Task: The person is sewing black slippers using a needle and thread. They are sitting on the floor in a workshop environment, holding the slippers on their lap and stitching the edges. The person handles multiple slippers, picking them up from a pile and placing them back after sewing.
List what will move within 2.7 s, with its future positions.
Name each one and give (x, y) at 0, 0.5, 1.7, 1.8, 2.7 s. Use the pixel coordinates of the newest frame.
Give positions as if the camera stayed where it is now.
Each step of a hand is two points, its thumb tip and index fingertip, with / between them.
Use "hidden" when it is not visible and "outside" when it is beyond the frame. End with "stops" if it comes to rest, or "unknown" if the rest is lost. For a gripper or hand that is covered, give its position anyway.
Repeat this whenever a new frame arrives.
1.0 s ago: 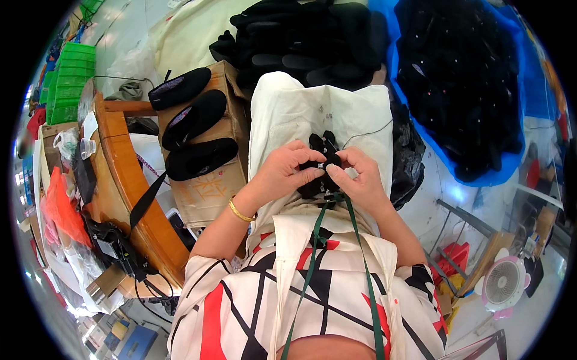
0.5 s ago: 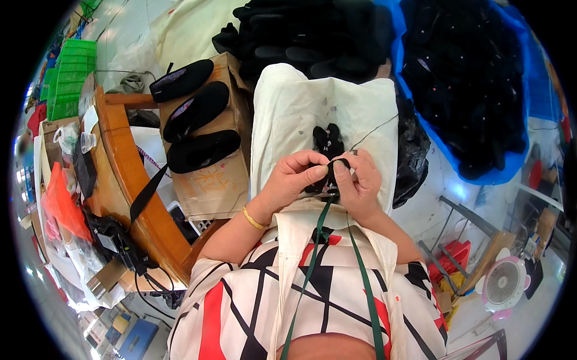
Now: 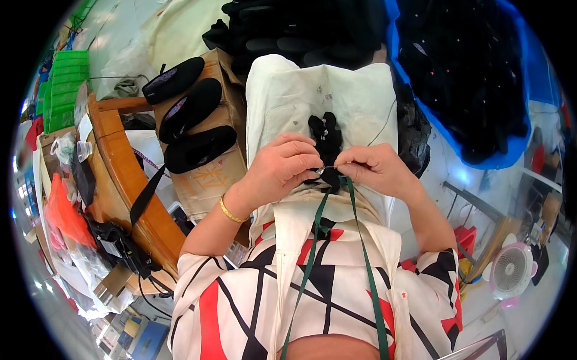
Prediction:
black fabric slipper piece: (325, 174) (327, 181) (317, 169) (315, 172) (301, 156)
needle with dark thread: (331, 167) (328, 175) (325, 170) (324, 172) (308, 146)
left hand: (314, 176)/(319, 162) (312, 182)/(320, 170) (318, 183)/(317, 172) (322, 182)/(321, 172) (302, 157)/(299, 149)
right hand: (345, 169)/(340, 166) (347, 179)/(336, 175) (332, 172)/(329, 160) (328, 173)/(328, 169) (317, 147)/(317, 139)

